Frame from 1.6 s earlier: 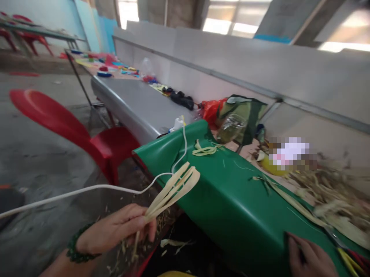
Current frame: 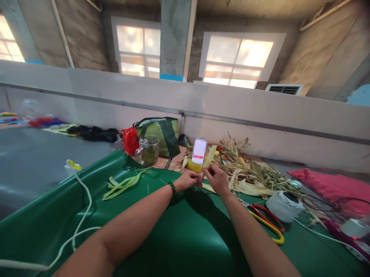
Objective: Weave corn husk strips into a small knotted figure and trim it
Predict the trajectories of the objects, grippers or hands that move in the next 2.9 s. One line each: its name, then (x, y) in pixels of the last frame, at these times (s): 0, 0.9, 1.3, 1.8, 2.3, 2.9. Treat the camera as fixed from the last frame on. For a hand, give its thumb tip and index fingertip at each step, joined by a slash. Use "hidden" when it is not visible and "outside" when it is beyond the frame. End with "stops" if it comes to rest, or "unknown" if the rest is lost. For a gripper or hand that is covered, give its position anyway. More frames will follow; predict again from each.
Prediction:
left hand: (207, 180)/(203, 183) (205, 182)/(205, 184) (205, 180)/(202, 181) (208, 187)/(205, 188) (208, 180)/(202, 182) (209, 179)/(201, 181)
right hand: (202, 167)/(208, 173) (208, 163)/(206, 169) (208, 164)/(211, 169) (207, 166)/(211, 169) (211, 167)/(214, 172) (205, 173)/(207, 175)

